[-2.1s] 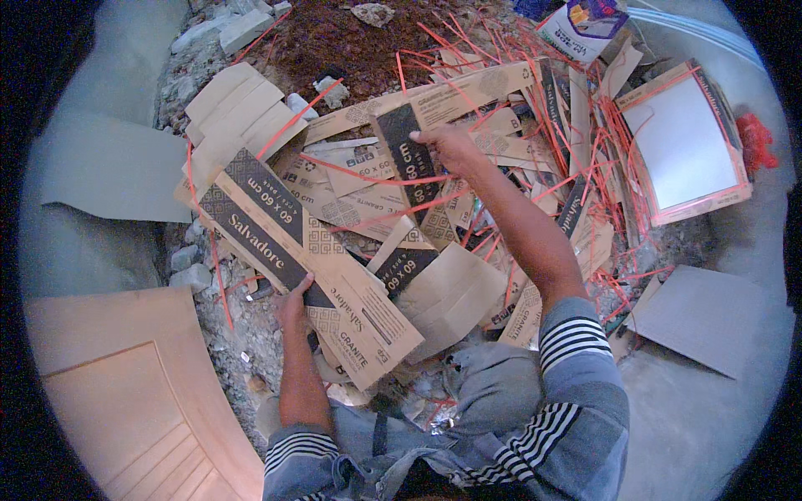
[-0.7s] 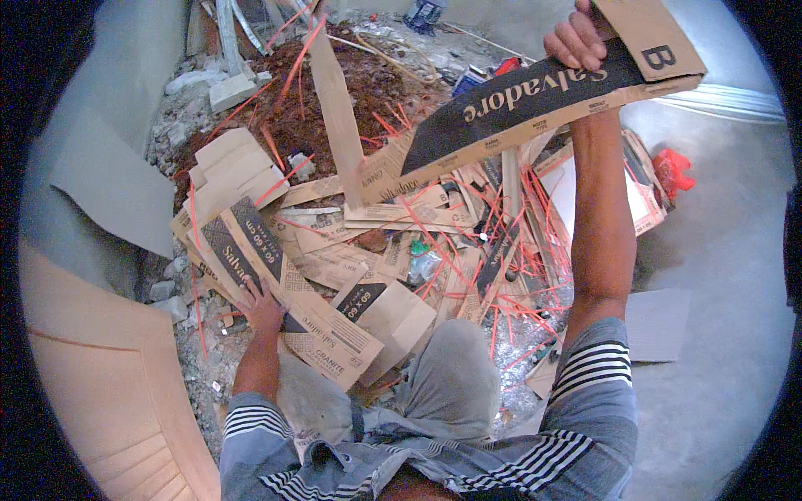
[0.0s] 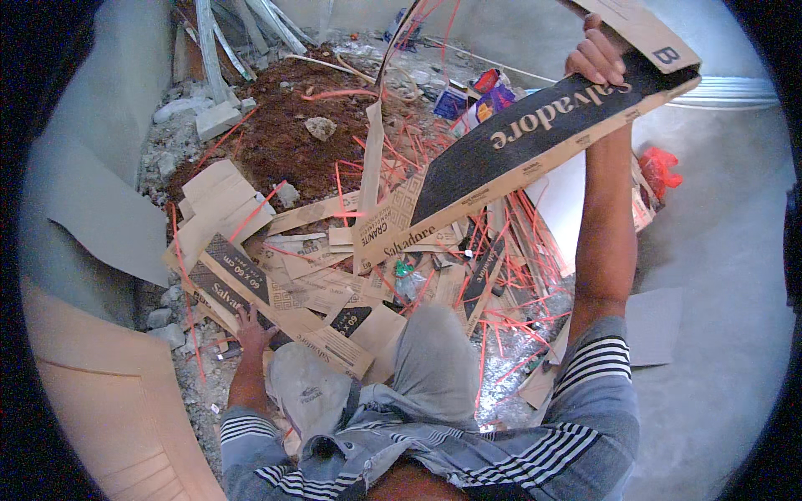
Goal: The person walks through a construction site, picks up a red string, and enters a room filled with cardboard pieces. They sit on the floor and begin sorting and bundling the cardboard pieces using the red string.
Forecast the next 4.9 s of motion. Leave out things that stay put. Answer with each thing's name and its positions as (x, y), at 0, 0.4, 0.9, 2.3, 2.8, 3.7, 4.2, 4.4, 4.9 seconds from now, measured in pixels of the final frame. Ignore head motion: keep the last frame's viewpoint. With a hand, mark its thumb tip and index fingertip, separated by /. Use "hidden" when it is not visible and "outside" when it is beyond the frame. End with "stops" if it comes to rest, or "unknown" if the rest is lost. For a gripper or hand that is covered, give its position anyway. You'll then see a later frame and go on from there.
cardboard tile box frame with flap: (501, 138) (452, 100) (261, 80) (244, 256) (263, 259) (309, 239) (300, 228) (304, 223) (300, 232)
red plastic strap: (407, 31) (412, 28) (485, 37) hidden hidden (615, 176) (636, 213) (653, 232) (653, 285)
left hand: (277, 331)/(252, 303) (281, 273)/(256, 247) (132, 192)/(140, 204) (56, 180)/(60, 173) (75, 136)/(78, 133) (346, 218)/(336, 218) (385, 201)/(375, 208) (384, 202)/(371, 206) (333, 200)/(326, 206)
right hand: (615, 30)/(594, 16) (528, 10)/outside outside (504, 215)/(498, 214) (516, 234)/(513, 231) (620, 170)/(609, 186) (655, 214)/(647, 225) (673, 221)/(666, 224) (701, 246)/(696, 247)

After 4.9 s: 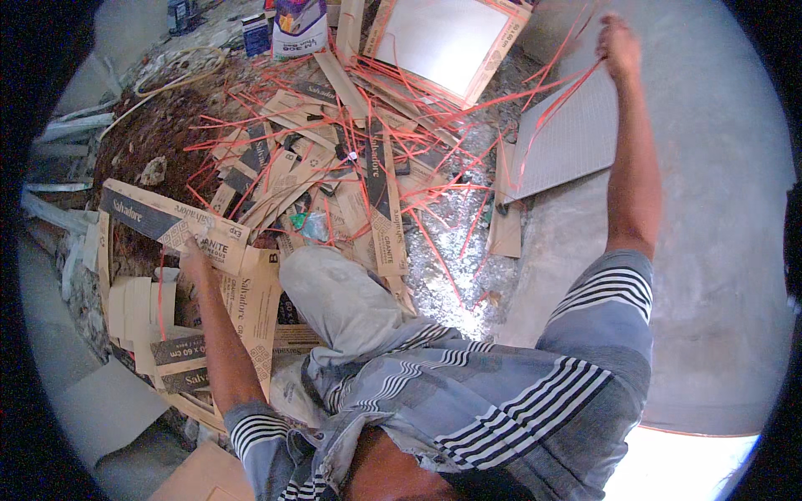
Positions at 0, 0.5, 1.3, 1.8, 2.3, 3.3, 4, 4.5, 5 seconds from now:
cardboard tile box frame with flap: (194, 282) (169, 287) (158, 329) (193, 308) (215, 319) (223, 380) (177, 346) (202, 377) (206, 381)
left hand: (191, 234)/(195, 240) (190, 249)/(198, 256) (217, 420)/(222, 426) (216, 437)/(212, 440) (177, 420)/(179, 404) (195, 342)/(171, 346) (266, 374)/(229, 379) (213, 433)/(207, 420) (220, 446)/(212, 435)
right hand: (606, 21)/(599, 23) (276, 225)/(267, 195) (221, 342)/(204, 340) (232, 250)/(226, 222) (238, 196)/(240, 172) (241, 335)/(234, 334) (210, 329)/(200, 335) (263, 394)/(266, 399) (223, 250)/(223, 223)

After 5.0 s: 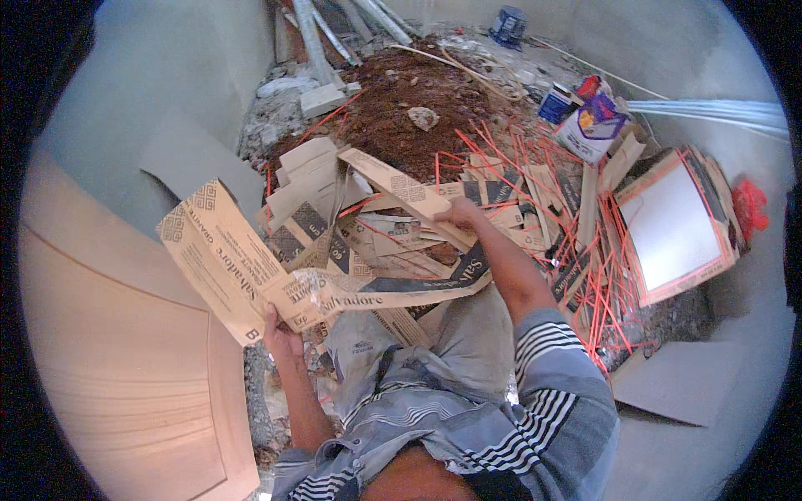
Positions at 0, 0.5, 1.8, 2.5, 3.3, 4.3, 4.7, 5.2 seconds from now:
cardboard tile box frame with flap: (320, 269) (341, 259) (365, 253) (342, 262) (360, 270) (364, 258) stops
wide Salvadore cardboard panel: hidden hidden (430, 264) (430, 264) (430, 264) (422, 268) (438, 246) (513, 171)
left hand: (268, 308)/(270, 295) (271, 248)/(284, 241) (341, 269)/(330, 264) (307, 255)/(273, 263) (357, 260)/(317, 261) stops
right hand: (432, 223)/(446, 207) (402, 261)/(403, 244) (364, 257)/(358, 256) (351, 270)/(352, 254) (365, 308)/(384, 291) (416, 268)/(422, 256) (457, 249)/(460, 243) (546, 204)/(550, 203)

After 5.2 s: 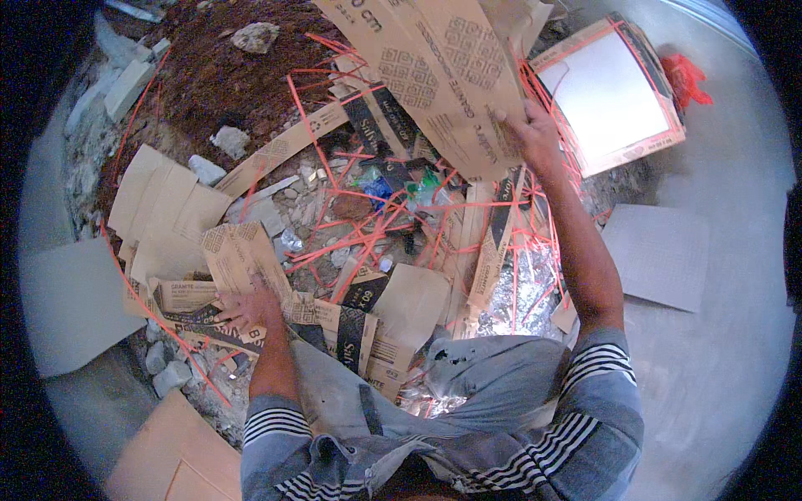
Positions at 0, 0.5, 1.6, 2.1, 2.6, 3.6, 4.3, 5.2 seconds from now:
wide Salvadore cardboard panel: (432, 75) (561, 52) (524, 219) (536, 281) (324, 342) (300, 315) stops
long folded Salvadore cardboard strip: (495, 232) (495, 232) (495, 232) (495, 232) (495, 232) (542, 196) (570, 197) (494, 224)
left hand: (251, 270)/(216, 294) (249, 267)/(214, 292) (369, 265)/(398, 275) (339, 187)/(373, 138) (270, 338)/(225, 330) (316, 304)/(276, 272) (318, 303)/(277, 271) (307, 307)/(267, 275)
right hand: (498, 117)/(499, 111) (649, 49)/(649, 37) (596, 171)/(577, 153) (497, 239)/(513, 218) (331, 308)/(329, 288) (528, 221)/(536, 221) (572, 221)/(578, 211) (482, 274)/(488, 265)

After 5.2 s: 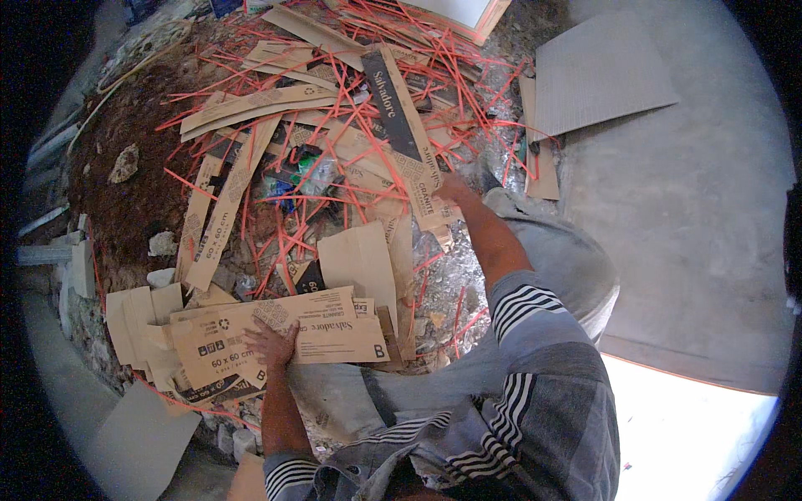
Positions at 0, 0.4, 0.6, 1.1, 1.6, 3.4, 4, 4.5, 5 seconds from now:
long folded Salvadore cardboard strip: (407, 144) (415, 127) (424, 97) outside hidden (252, 390) (237, 364) (239, 333) (259, 320)
left hand: (296, 325)/(253, 320) (300, 325)/(255, 317) (302, 322)/(257, 313) (304, 321)/(260, 312) (241, 292)/(204, 285) (255, 362)/(256, 351) (206, 386)/(212, 376) (218, 345)/(228, 398) (218, 336)/(232, 394)
right hand: (433, 196)/(435, 183) (440, 152)/(442, 144) (444, 94)/(445, 88) outside unknown

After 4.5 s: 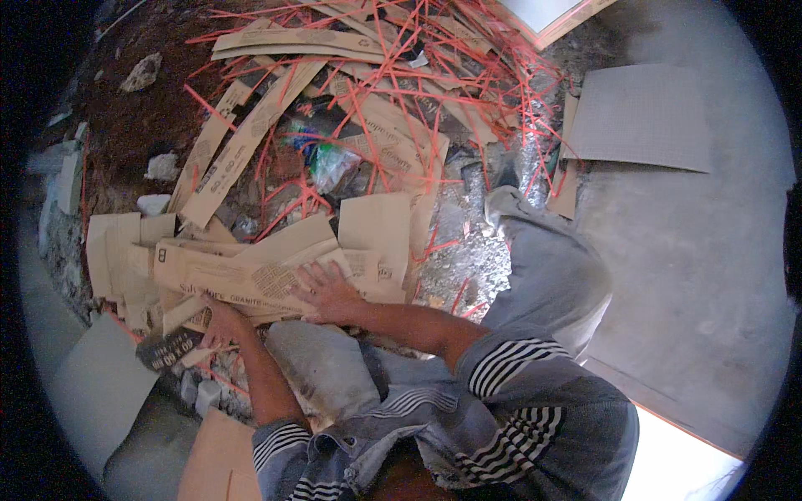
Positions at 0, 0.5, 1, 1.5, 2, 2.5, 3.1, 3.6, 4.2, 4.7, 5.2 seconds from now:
long folded Salvadore cardboard strip: (244, 286) (258, 279) (286, 275) (269, 293) hidden hidden (246, 301) (246, 293) (234, 289) (194, 325) (194, 325)
cardboard tile box frame: (401, 144) (401, 144) (401, 144) (401, 144) (398, 180) (407, 163) (420, 158) (412, 128) (395, 134) (414, 137) outside
tangle of red plastic straps: hidden (361, 160) (361, 160) (361, 160) (361, 160) (353, 182) (333, 214) (318, 177) (208, 271) (189, 333) (246, 202)
right hand: (306, 321)/(290, 287) (298, 317)/(287, 289) (306, 262)/(298, 207) (332, 291)/(321, 258) (383, 230)/(367, 219) (390, 213)/(390, 212) (437, 215)/(433, 208) (531, 133)/(524, 113) (497, 231)/(486, 218) (582, 183)/(585, 156) unknown

